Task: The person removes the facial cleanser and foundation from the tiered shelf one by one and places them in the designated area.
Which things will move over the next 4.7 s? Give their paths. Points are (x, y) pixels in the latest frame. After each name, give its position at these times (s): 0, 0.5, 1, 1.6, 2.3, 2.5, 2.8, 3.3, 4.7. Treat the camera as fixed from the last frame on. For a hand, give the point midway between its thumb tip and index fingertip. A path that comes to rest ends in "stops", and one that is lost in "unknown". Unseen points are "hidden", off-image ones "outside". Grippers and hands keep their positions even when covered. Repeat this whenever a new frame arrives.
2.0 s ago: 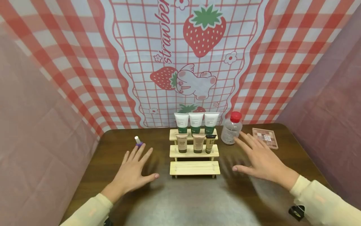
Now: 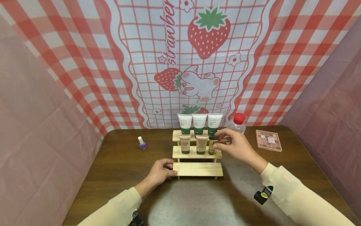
slim gold and black foundation tube: (213, 145) (213, 145) (214, 146) (234, 149) (233, 161) (233, 162) stops
right hand: (214, 140) (213, 142) (216, 141) (233, 141) (231, 152) (231, 154) (230, 155) (230, 155) (215, 145)

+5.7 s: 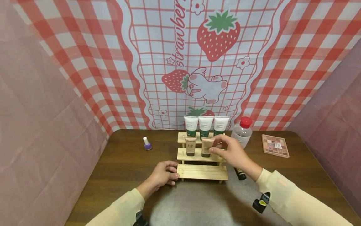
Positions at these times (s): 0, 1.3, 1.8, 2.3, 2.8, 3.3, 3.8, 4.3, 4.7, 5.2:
beige foundation tube with black cap: (207, 148) (235, 145) (250, 156) (250, 163) (249, 166) stops
right hand: (210, 148) (236, 139) (250, 150) (250, 156) (249, 160) (249, 160) (250, 161) (246, 155) (220, 147) (197, 143)

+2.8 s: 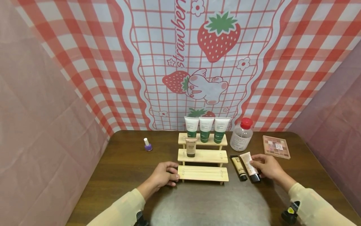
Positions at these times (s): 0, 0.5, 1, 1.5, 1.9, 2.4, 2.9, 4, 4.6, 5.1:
beige BB cream tube with black cap: (191, 148) (191, 148) (191, 148) (191, 148) (191, 148) (191, 148) (191, 147) (191, 147) (199, 147) (241, 149)
right hand: (249, 161) (250, 161) (251, 162) (247, 156) (221, 148) (198, 144) (194, 146) (192, 146) (201, 145) (240, 142)

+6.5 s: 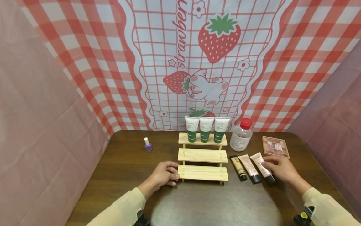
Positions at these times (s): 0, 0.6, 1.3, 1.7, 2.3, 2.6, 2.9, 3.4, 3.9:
right hand: (261, 161) (261, 163) (261, 162) (263, 163) (259, 152) (246, 138) (231, 132) (223, 131) (222, 131)

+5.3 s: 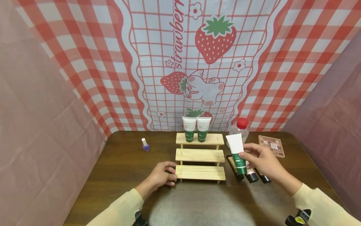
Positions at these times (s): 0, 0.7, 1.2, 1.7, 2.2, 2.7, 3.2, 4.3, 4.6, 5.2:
white and green facial cleanser tube: (237, 154) (241, 191) (240, 196) (240, 199) stops
right hand: (238, 151) (241, 186) (240, 190) (241, 195) (240, 196) (240, 195) (235, 157) (208, 128) (206, 128) (205, 129)

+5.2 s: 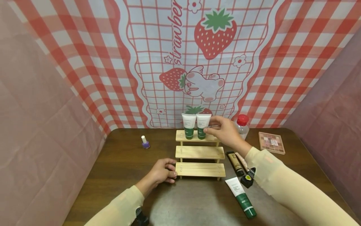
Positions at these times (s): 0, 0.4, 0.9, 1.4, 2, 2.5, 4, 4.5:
white and green facial cleanser tube: (202, 126) (203, 126) (209, 126) (239, 150) (258, 183) (259, 196) (259, 201) (259, 202)
right hand: (204, 126) (205, 126) (211, 125) (240, 145) (258, 179) (258, 191) (258, 194) (244, 164)

